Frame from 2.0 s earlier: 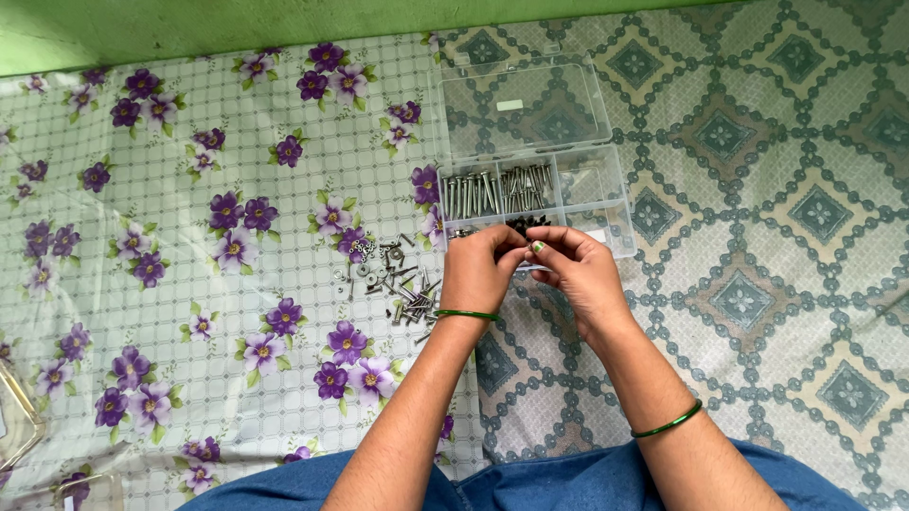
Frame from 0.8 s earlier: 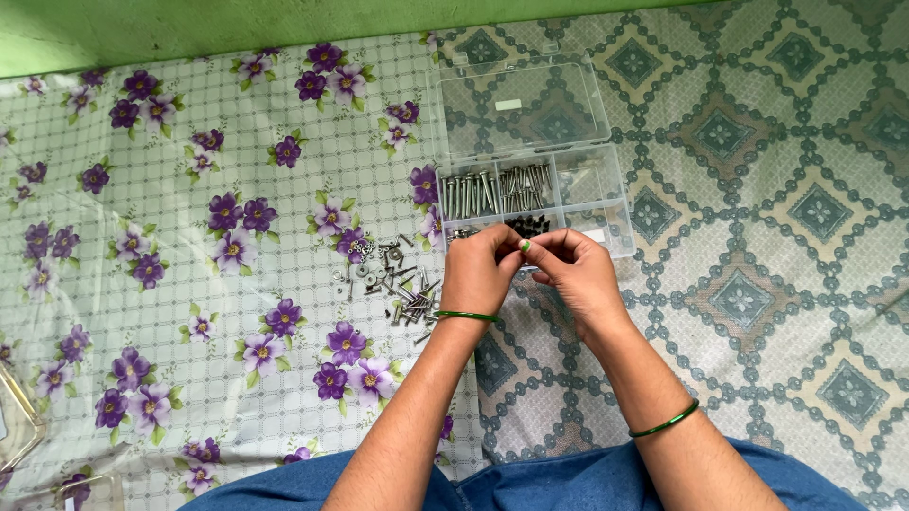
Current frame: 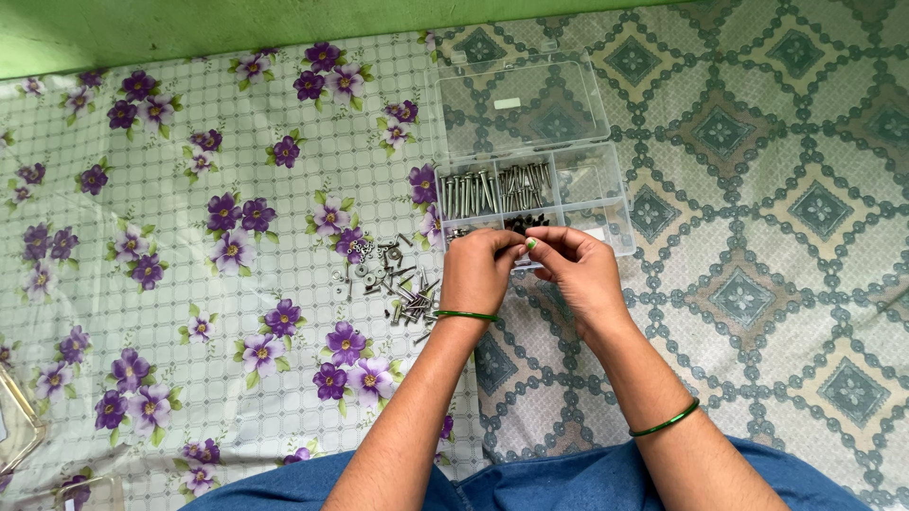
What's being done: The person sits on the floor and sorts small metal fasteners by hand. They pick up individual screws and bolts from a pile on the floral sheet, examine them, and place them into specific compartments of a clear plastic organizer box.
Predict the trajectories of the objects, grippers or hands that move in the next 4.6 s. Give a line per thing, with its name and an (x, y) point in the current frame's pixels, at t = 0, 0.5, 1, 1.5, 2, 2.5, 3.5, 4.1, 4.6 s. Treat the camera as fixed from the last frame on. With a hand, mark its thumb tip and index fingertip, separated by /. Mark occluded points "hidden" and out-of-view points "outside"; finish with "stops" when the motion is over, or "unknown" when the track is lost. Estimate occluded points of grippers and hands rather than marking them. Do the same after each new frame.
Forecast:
small silver bolt: (525, 244) (527, 245) (526, 244) (522, 248) (525, 243) (528, 243) (536, 189) hidden hidden
left hand: (522, 245)/(523, 238) (523, 250)/(520, 243) (524, 250)/(522, 243) (522, 252)/(524, 241) (526, 252)/(525, 237) (528, 253)/(529, 233) (533, 197)/(536, 187) (522, 193)/(529, 192) (519, 203)/(522, 190)
right hand: (534, 243)/(528, 235) (534, 244)/(528, 234) (534, 243)/(529, 236) (528, 246)/(527, 237) (536, 243)/(530, 233) (539, 238)/(535, 228) (552, 190)/(548, 180) (551, 179)/(556, 181) (547, 183)/(540, 179)

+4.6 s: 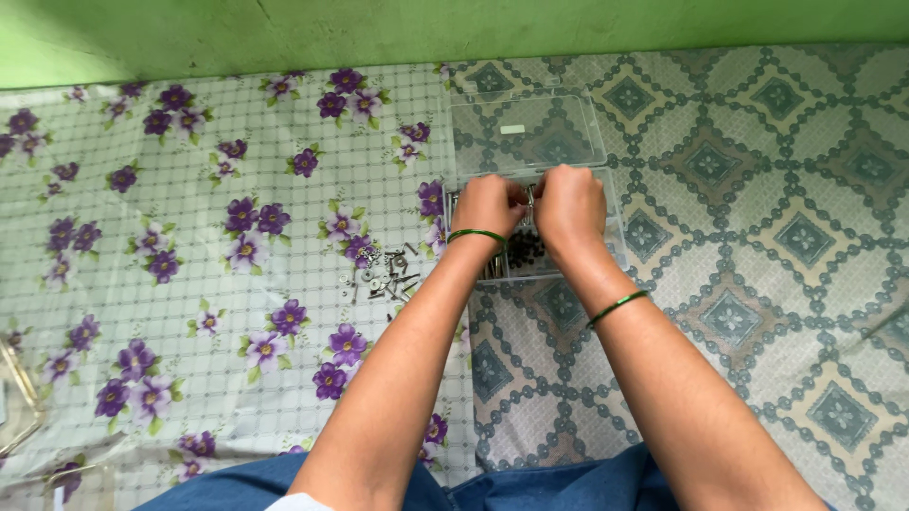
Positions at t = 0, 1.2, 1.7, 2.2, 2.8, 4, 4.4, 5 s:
small silver bolt: hidden hidden (460, 280) (525, 254) (535, 239) stops
left hand: (522, 211)/(525, 200) (444, 285)/(445, 284) (457, 272)/(452, 268) (521, 252)/(518, 245) (532, 234)/(532, 236) stops
right hand: (547, 195)/(542, 191) (454, 294)/(461, 293) (460, 290)/(469, 286) (530, 258)/(532, 257) (537, 243)/(537, 230) stops

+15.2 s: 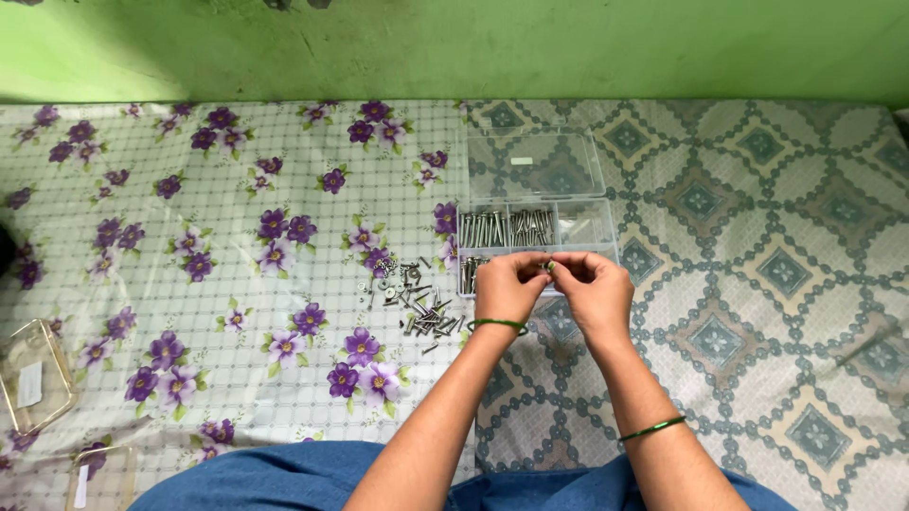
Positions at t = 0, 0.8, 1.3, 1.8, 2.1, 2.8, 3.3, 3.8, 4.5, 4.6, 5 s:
small silver bolt: (547, 267) (549, 223) hidden hidden hidden hidden hidden hidden hidden hidden hidden
left hand: (548, 277)/(546, 257) (543, 229)/(550, 218) (544, 233)/(550, 220) (455, 256)/(454, 243) (429, 308)/(428, 296) (394, 324)/(400, 312) (408, 322)/(414, 312) (410, 322)/(412, 320) (420, 301)/(423, 302) (420, 301)/(424, 299) (419, 303)/(425, 293)
right hand: (557, 262)/(556, 257) (558, 228)/(560, 219) (563, 228)/(562, 218) (554, 246)/(557, 239) (502, 306)/(503, 299) (452, 336)/(453, 324) (448, 336)/(448, 322) (439, 348)/(445, 330) (445, 330)/(446, 319) stops

